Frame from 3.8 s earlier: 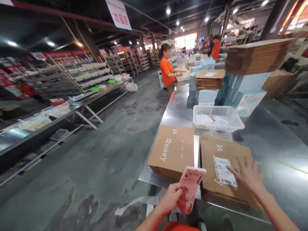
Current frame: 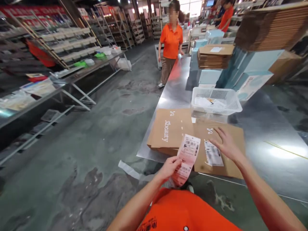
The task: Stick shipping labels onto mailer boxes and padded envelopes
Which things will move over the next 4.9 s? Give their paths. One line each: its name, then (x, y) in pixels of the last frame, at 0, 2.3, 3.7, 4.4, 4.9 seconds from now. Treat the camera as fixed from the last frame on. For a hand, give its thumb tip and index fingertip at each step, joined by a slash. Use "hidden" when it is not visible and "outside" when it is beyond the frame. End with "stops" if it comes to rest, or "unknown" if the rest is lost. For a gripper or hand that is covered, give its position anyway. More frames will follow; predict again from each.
strip of shipping labels: (186, 159) (146, 156) (153, 165) (182, 157) (181, 164)
flat cardboard mailer box: hidden (172, 129) (172, 129) (203, 136) (221, 146)
white shipping label: hidden (144, 145) (167, 128) (204, 139) (218, 148)

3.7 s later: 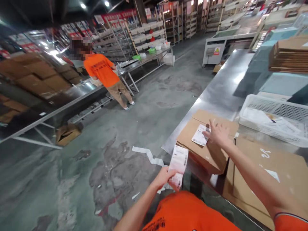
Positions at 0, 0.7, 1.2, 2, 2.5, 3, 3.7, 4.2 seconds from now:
strip of shipping labels: (178, 167) (216, 176) (214, 186) (179, 146) (181, 142) (211, 181) (199, 164) (177, 144)
flat cardboard mailer box: (207, 140) (249, 163) (276, 189) (276, 189) (276, 189) hidden hidden hidden
flat cardboard mailer box: hidden (207, 139) (207, 139) (207, 139) hidden hidden (282, 188) (282, 188)
white shipping label: (201, 135) (249, 167) (272, 190) (272, 190) (272, 190) hidden hidden hidden
white shipping label: hidden hidden (218, 176) (202, 138) hidden hidden (281, 190) (281, 190)
white shipping label: hidden hidden hidden hidden hidden hidden (198, 160) (201, 141)
left hand: (179, 168)/(178, 171) (212, 183)/(218, 185) (218, 184)/(216, 174) (178, 147)/(179, 148) (179, 147)/(180, 144) (215, 188)/(209, 193) (199, 161)/(194, 163) (177, 147)/(177, 147)
right hand: (202, 129)/(207, 123) (267, 169)/(285, 169) (221, 167)/(219, 172) (192, 140)/(194, 132) unknown

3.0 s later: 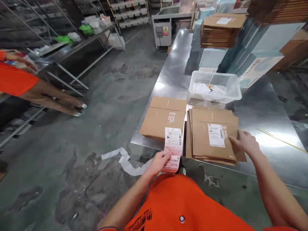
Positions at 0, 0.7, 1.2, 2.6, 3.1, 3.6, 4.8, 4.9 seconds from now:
strip of shipping labels: (172, 149) (162, 139) (140, 130) (201, 148) (182, 157) (161, 145) (160, 141) (170, 148)
flat cardboard mailer box: (165, 118) (165, 118) (165, 118) (227, 135) (223, 130) (223, 130) hidden hidden
flat cardboard mailer box: hidden hidden hidden (168, 118) (168, 118) (168, 118) (211, 121) (220, 125)
white shipping label: hidden (164, 137) (165, 119) (222, 136) (222, 130) (222, 130) hidden hidden
white shipping label: hidden hidden hidden hidden hidden (166, 130) (202, 119) (216, 123)
left hand: (174, 152)/(173, 158) (161, 138)/(159, 141) (140, 133)/(142, 134) (215, 157)/(210, 152) unknown

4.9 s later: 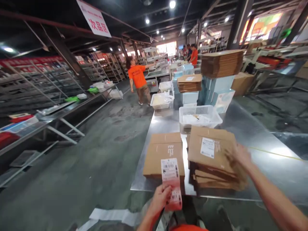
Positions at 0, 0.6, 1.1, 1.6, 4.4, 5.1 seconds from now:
strip of shipping labels: (171, 183) (165, 186) (150, 195) (146, 178) hidden (136, 202)
flat cardboard mailer box: (164, 153) (164, 153) (164, 153) (162, 155) (226, 155) (218, 148)
white shipping label: hidden (167, 179) (165, 152) (163, 160) (223, 156) (226, 149)
left hand: (173, 186)/(173, 190) (163, 175)/(161, 182) (145, 197)/(147, 201) (142, 174)/(146, 168) unknown
right hand: (221, 146)/(224, 142) (164, 175)/(167, 179) (159, 147)/(160, 139) (173, 151)/(178, 147) (263, 149)/(250, 151) (145, 223)/(144, 218)

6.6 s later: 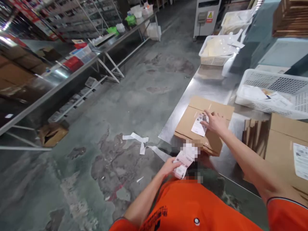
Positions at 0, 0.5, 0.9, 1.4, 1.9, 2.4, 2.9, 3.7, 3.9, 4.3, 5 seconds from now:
strip of shipping labels: (184, 160) (181, 135) (204, 151) (215, 167) (193, 147) (179, 139) (187, 156) (201, 170) (192, 161) (191, 151) (186, 139)
flat cardboard mailer box: (205, 123) (205, 123) (244, 138) (294, 157) (294, 157) (294, 157) (294, 157) hidden hidden hidden hidden
flat cardboard mailer box: hidden hidden (205, 125) (205, 125) (205, 125) (205, 125) (223, 138) (302, 148) stops
white shipping label: (200, 124) (201, 125) (234, 136) (304, 160) (304, 160) (304, 160) (304, 160) hidden hidden hidden hidden
white shipping label: hidden hidden hidden (214, 155) (200, 130) (200, 127) (211, 136) outside stops
white shipping label: hidden hidden hidden hidden hidden hidden hidden (199, 158) (194, 155) (199, 130) (202, 134)
left hand: (184, 163)/(182, 163) (181, 136)/(183, 134) (202, 156)/(201, 157) (217, 169)/(211, 162) (192, 152)/(189, 151) (178, 138)/(178, 132) (189, 157)/(188, 155) (201, 169)/(198, 162) (195, 150)/(191, 150) (187, 159)/(185, 157) (181, 143)/(182, 144)
right hand: (202, 120)/(206, 113) (197, 138)/(198, 129) unknown

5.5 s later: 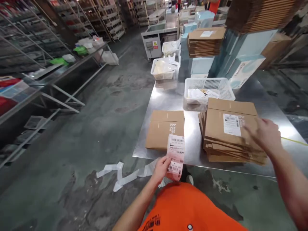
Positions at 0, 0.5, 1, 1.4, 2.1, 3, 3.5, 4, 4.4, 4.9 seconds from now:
strip of shipping labels: (175, 157) (162, 155) (157, 162) (147, 143) (171, 155) (162, 160) (147, 142) (163, 148) (175, 157) (163, 150)
flat cardboard mailer box: (231, 123) (216, 119) (216, 119) (216, 119) hidden hidden hidden hidden hidden hidden
flat cardboard mailer box: (166, 128) (166, 128) (166, 128) (166, 128) (230, 124) (211, 118) (211, 118) hidden hidden hidden
flat cardboard mailer box: hidden hidden hidden hidden (166, 128) (166, 128) (166, 128) (198, 124) (226, 121) (226, 121)
white shipping label: (232, 124) (223, 122) (223, 122) (223, 122) hidden hidden hidden hidden hidden hidden
white shipping label: hidden (163, 151) (165, 130) (164, 133) (227, 124) (218, 121) (218, 121) hidden hidden hidden
white shipping label: hidden hidden hidden hidden hidden (168, 132) (166, 135) (195, 130) (229, 124) (229, 124)
left hand: (173, 156)/(174, 159) (162, 147)/(161, 149) (156, 165)/(156, 168) (150, 146)/(151, 145) (172, 159)/(172, 163) (160, 163)/(161, 164) (149, 145)/(150, 142) (163, 154)/(165, 156) (176, 163)/(177, 163) (162, 154)/(161, 154)
right hand: (240, 122)/(244, 120) (163, 146)/(168, 151) (165, 124)/(165, 117) (168, 139)/(169, 132) (249, 123)/(257, 123) (165, 126)/(166, 121) (166, 142)/(165, 135) unknown

